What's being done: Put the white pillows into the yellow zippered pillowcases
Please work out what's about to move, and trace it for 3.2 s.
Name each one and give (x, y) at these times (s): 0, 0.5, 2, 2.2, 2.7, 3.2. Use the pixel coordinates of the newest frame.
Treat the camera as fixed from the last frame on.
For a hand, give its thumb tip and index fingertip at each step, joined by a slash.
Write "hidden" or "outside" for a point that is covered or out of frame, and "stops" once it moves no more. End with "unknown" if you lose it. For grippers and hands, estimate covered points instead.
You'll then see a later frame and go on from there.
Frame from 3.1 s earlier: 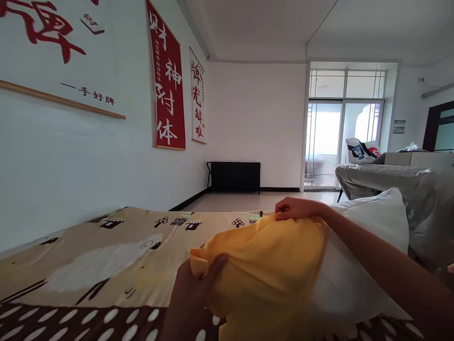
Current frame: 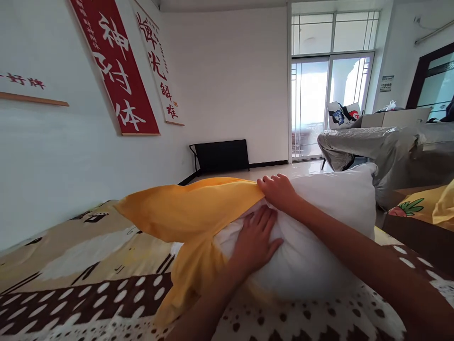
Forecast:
yellow pillowcase: (199, 223) (216, 218) (218, 224) (216, 227) (211, 242) (211, 253)
white pillow: (309, 237) (301, 235) (305, 227) (308, 223) (323, 254) (327, 250)
left hand: (282, 240)/(277, 213) (258, 224)/(255, 214) (263, 282)/(261, 282) (270, 254)/(267, 260) (270, 243)/(262, 246) (250, 242)/(252, 241)
right hand: (267, 186)/(264, 188) (258, 211)/(259, 215) (257, 238)/(255, 229) (254, 230)/(255, 230) (270, 237)/(257, 226) (265, 238)/(259, 238)

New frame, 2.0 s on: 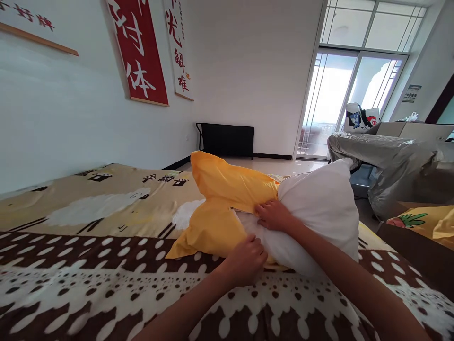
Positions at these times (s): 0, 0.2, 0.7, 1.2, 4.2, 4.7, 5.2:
yellow pillowcase: (223, 201) (223, 203) (220, 214) (218, 225) (270, 212) (267, 215) (265, 204)
white pillow: (309, 218) (314, 215) (331, 243) (333, 241) (214, 213) (250, 228) (281, 241)
left hand: (261, 260)/(259, 260) (272, 237)/(269, 241) (277, 225)/(268, 228) (259, 221)/(260, 221) unknown
right hand: (259, 221)/(258, 213) (258, 213)/(258, 213) (280, 219)/(267, 208) (270, 221)/(263, 220) (307, 200)/(308, 194) unknown

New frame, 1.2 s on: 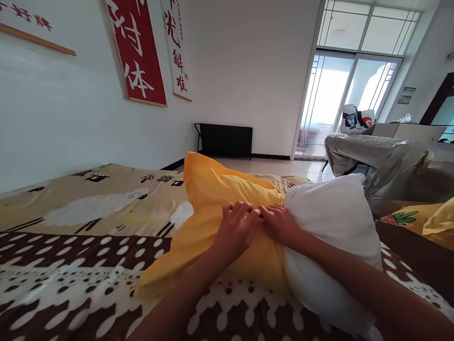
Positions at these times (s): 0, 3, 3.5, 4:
yellow pillowcase: (216, 223) (267, 211) (264, 215) (263, 203)
white pillow: (326, 237) (212, 212) (248, 227) (278, 239)
right hand: (267, 219)/(260, 218) (303, 199)/(303, 193) unknown

